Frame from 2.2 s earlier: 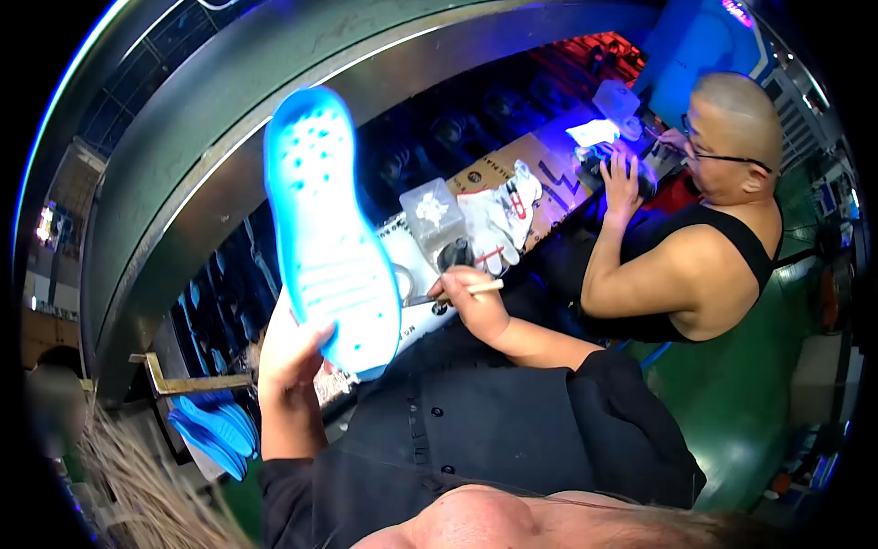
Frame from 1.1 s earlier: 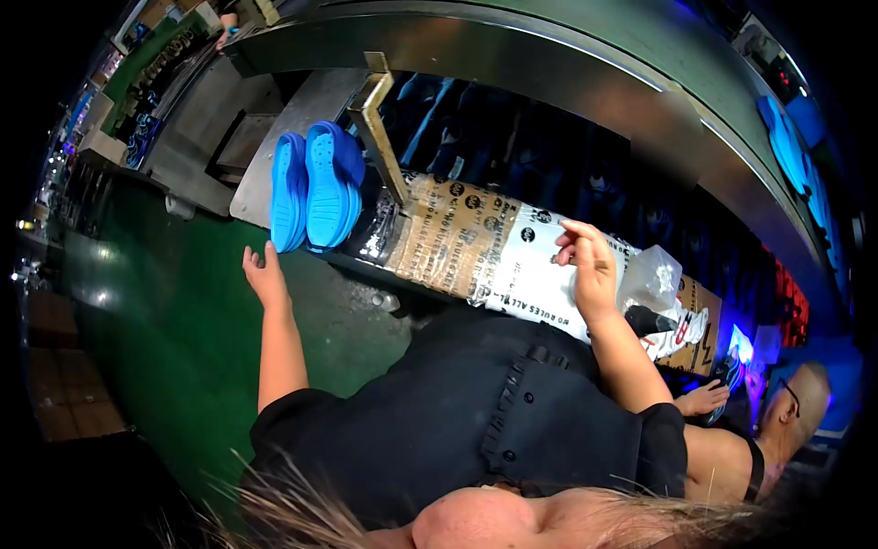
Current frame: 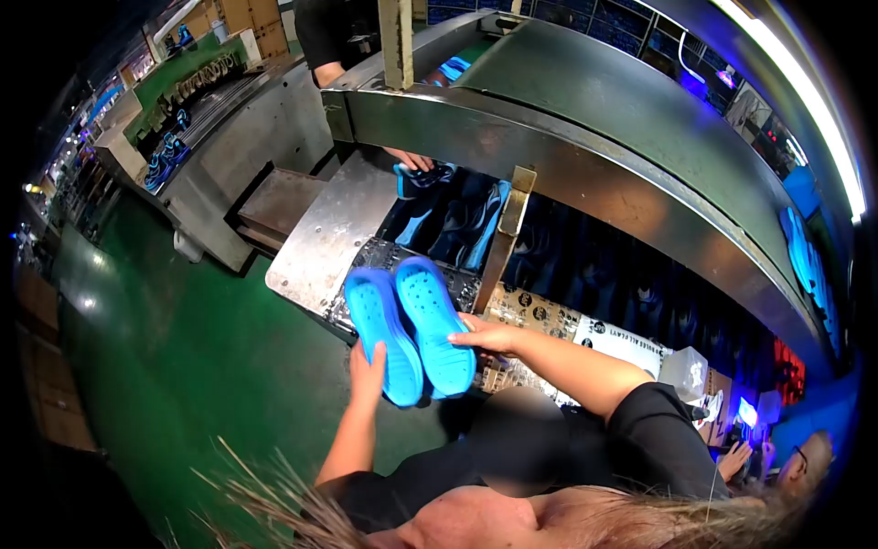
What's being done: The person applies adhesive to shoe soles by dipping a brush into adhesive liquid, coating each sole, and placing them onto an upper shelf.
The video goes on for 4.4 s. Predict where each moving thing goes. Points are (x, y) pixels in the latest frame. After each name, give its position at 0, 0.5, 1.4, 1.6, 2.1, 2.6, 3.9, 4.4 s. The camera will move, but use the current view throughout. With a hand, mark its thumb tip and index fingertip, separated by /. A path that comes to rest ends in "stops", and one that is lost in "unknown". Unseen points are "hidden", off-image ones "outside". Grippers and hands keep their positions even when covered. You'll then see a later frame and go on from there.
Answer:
wooden-handled glue brush: hidden hidden (571, 369) (610, 360) (678, 414) (682, 413) (685, 404) (679, 418)
stack of blue shoe soles: (436, 324) (524, 375) (552, 348) (561, 351) (561, 351) (578, 358) (632, 331) (663, 337)
stack of blue shoe soles: (383, 336) (475, 396) (550, 328) (559, 339) stops
left hand: (382, 344)/(378, 335) (487, 419)/(458, 397) (528, 366)/(528, 336) (544, 377)/(549, 355) (528, 405)/(515, 392) (560, 394)/(559, 396) (621, 381)/(616, 359) (639, 393)/(641, 370)
right hand: (448, 338)/(443, 323) (545, 391)/(524, 365) (563, 387)/(570, 357) (603, 375)/(605, 350) (704, 405)/(679, 398) (689, 406)/(677, 406) (690, 400)/(680, 398) (680, 412)/(672, 413)

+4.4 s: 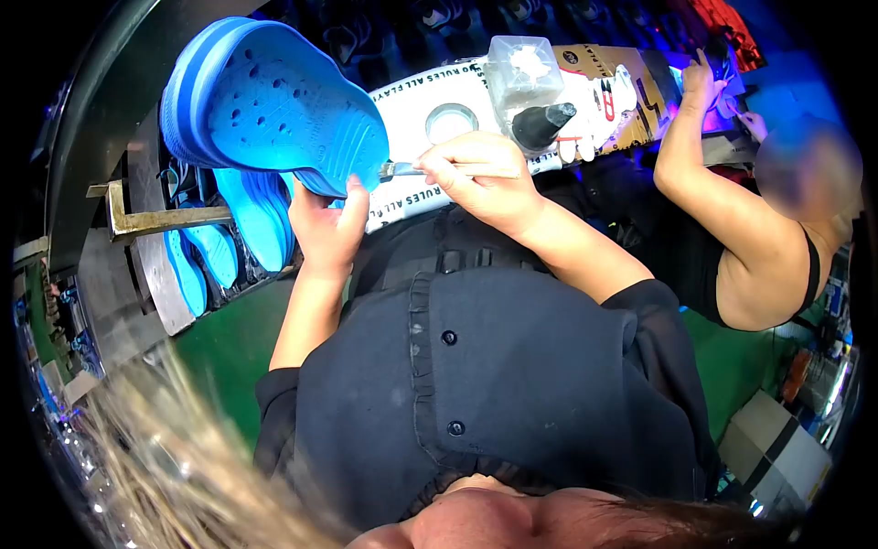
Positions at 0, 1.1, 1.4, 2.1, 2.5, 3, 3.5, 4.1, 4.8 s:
wooden-handled glue brush: (446, 169) (452, 169) (455, 172) (452, 173) (553, 151) (570, 159) (542, 154) (507, 152) (481, 177)
stack of blue shoe soles: (281, 113) (296, 133) (290, 138) (301, 148) (233, 39) hidden hidden hidden hidden
stack of blue shoe soles: (257, 220) (257, 220) (257, 220) (257, 220) (257, 220) (257, 220) (257, 220) (244, 200) (305, 110)
left hand: (355, 180)/(329, 154) (359, 191)/(347, 169) (359, 191)/(350, 173) (368, 185)/(360, 169) (303, 166)/(270, 117) unknown
right hand: (432, 163)/(428, 169) (437, 165)/(441, 161) (436, 170)/(442, 168) (436, 166)/(438, 167) (544, 132)/(523, 141) (573, 141)/(547, 151) (546, 136)/(522, 147) (510, 132)/(490, 147) (467, 164)/(459, 170)

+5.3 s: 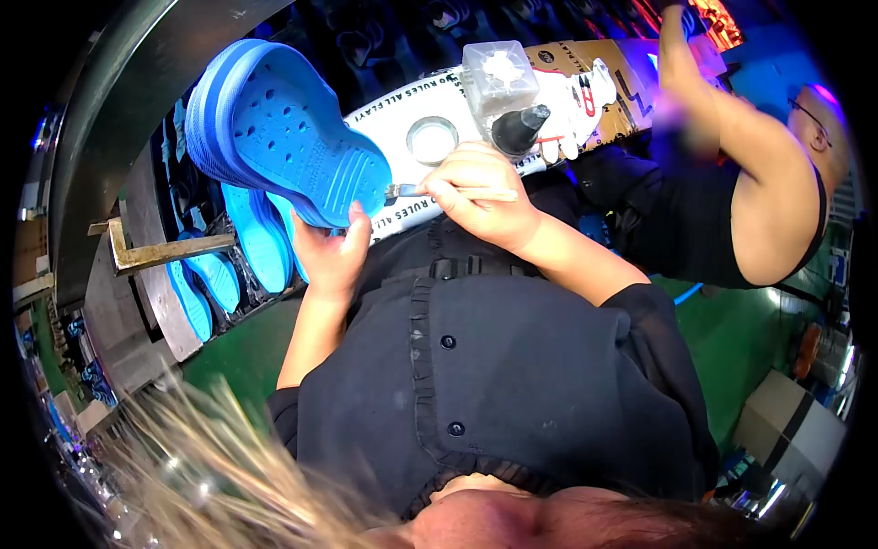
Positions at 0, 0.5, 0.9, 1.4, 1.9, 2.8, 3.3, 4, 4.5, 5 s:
wooden-handled glue brush: (450, 192) (458, 196) (461, 200) (471, 193) (539, 171) (499, 165) (486, 169) (455, 197) (460, 193) (464, 195)
stack of blue shoe soles: (288, 137) (285, 150) (270, 160) (265, 152) outside hidden hidden hidden hidden hidden
stack of blue shoe soles: (289, 231) (289, 231) (289, 231) (289, 231) (289, 231) (289, 231) (299, 207) (290, 146) (292, 136) (281, 148)
left hand: (358, 205)/(323, 183) (359, 206)/(333, 190) (353, 205)/(321, 192) (351, 206)/(315, 187) (444, 51)/outside (295, 234)/(280, 225) (304, 243)/(311, 229) (362, 207)/(330, 177) stops
right hand: (434, 190)/(434, 192) (435, 197)/(441, 196) (440, 198)/(442, 201) (454, 185)/(455, 191) (526, 153)/(508, 169) (483, 153)/(471, 168) (480, 150)/(466, 168) (434, 190)/(435, 200) (442, 188)/(445, 191) (439, 194)/(446, 196)

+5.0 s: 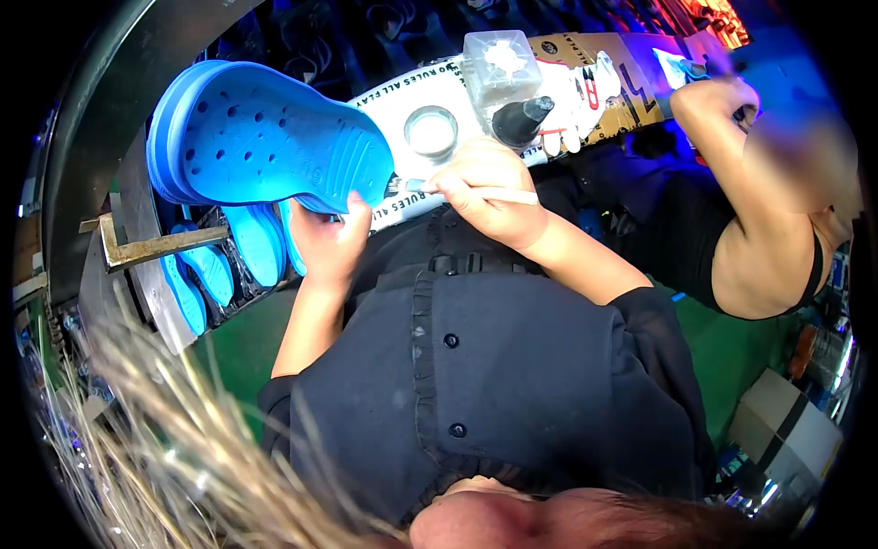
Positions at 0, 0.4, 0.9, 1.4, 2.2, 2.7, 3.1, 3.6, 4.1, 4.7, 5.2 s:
wooden-handled glue brush: (464, 191) (467, 189) (484, 177) (535, 167) (507, 160) (493, 166) (484, 166) (497, 155) (467, 177) (467, 189) (460, 191)
stack of blue shoe soles: (270, 141) (259, 175) (250, 157) (419, 17) hidden hidden hidden hidden hidden hidden hidden
stack of blue shoe soles: (257, 244) (257, 244) (257, 244) (257, 244) (257, 244) (257, 244) (257, 244) (248, 155) (278, 105) (277, 110) (261, 142)
left hand: (356, 196)/(322, 169) (353, 201)/(314, 174) (350, 193)/(319, 168) (380, 155)/(400, 58) (231, 240)/(213, 226) (222, 256)/(213, 258) (240, 259)/(235, 254) (320, 201)/(295, 182) (355, 188)/(328, 163) (353, 192)/(330, 170) (356, 196)/(331, 171)
right hand: (437, 189)/(445, 191) (445, 183)/(444, 187) (481, 158)/(467, 171) (527, 147)/(508, 162) (497, 142)/(481, 159) (479, 147)/(464, 165) (472, 145)/(459, 165) (488, 136)/(466, 153) (443, 174)/(443, 179) (439, 184)/(442, 185) (437, 183)/(437, 188)

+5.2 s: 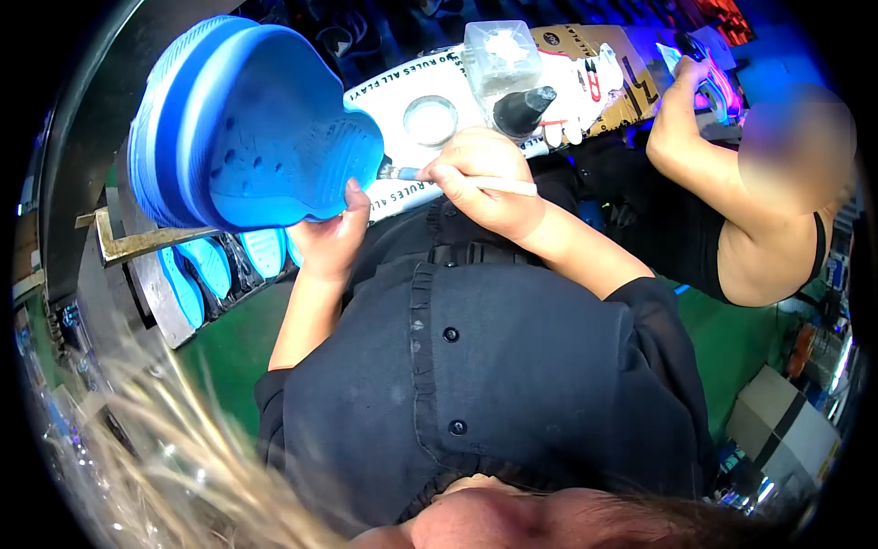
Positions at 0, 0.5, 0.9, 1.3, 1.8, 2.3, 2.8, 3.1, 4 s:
wooden-handled glue brush: (460, 180) (463, 184) (459, 178) (527, 160) (542, 160) (520, 159) (503, 157) (501, 138) (467, 109)
stack of blue shoe soles: (257, 130) (242, 156) (243, 145) (200, 73) hidden hidden hidden hidden hidden
left hand: (354, 185)/(328, 160) (354, 182)/(321, 155) (353, 181)/(325, 157) (313, 173)/(268, 128) unknown
right hand: (437, 172)/(436, 177) (441, 180)/(440, 184) (435, 171)/(433, 174) (505, 138)/(492, 151) (535, 141)/(516, 153) (503, 143)/(489, 159) (489, 141)/(475, 158) (489, 121)/(476, 132) (447, 104)/(452, 107)

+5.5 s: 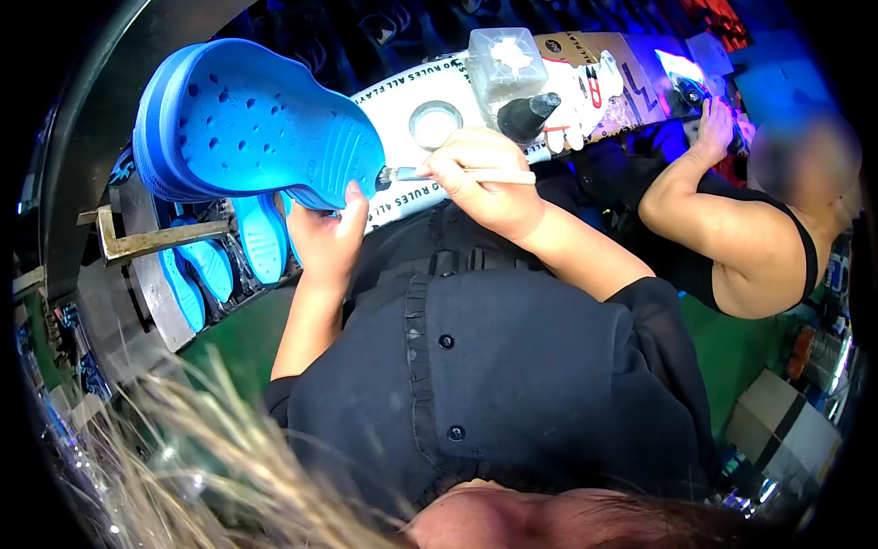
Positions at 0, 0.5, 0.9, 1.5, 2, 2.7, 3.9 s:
wooden-handled glue brush: (456, 174) (447, 181) (448, 182) (455, 178) (539, 140) (541, 145) (487, 144)
stack of blue shoe soles: (261, 126) (267, 121) (263, 132) (266, 132) (288, 81) hidden hidden
stack of blue shoe soles: (261, 239) (261, 239) (261, 239) (261, 239) (261, 239) (261, 239) (259, 129)
left hand: (354, 187)/(342, 175) (360, 183)/(347, 171) (363, 181)/(355, 173) (362, 185)/(350, 172) (295, 202)/(296, 113) (294, 83)/(300, 67) (330, 184)/(310, 168)
right hand: (439, 162)/(435, 169) (428, 176)/(428, 178) (427, 179)/(433, 181) (434, 175)/(438, 176) (535, 120)/(517, 132) (546, 123)/(523, 138) (466, 122)/(450, 142)

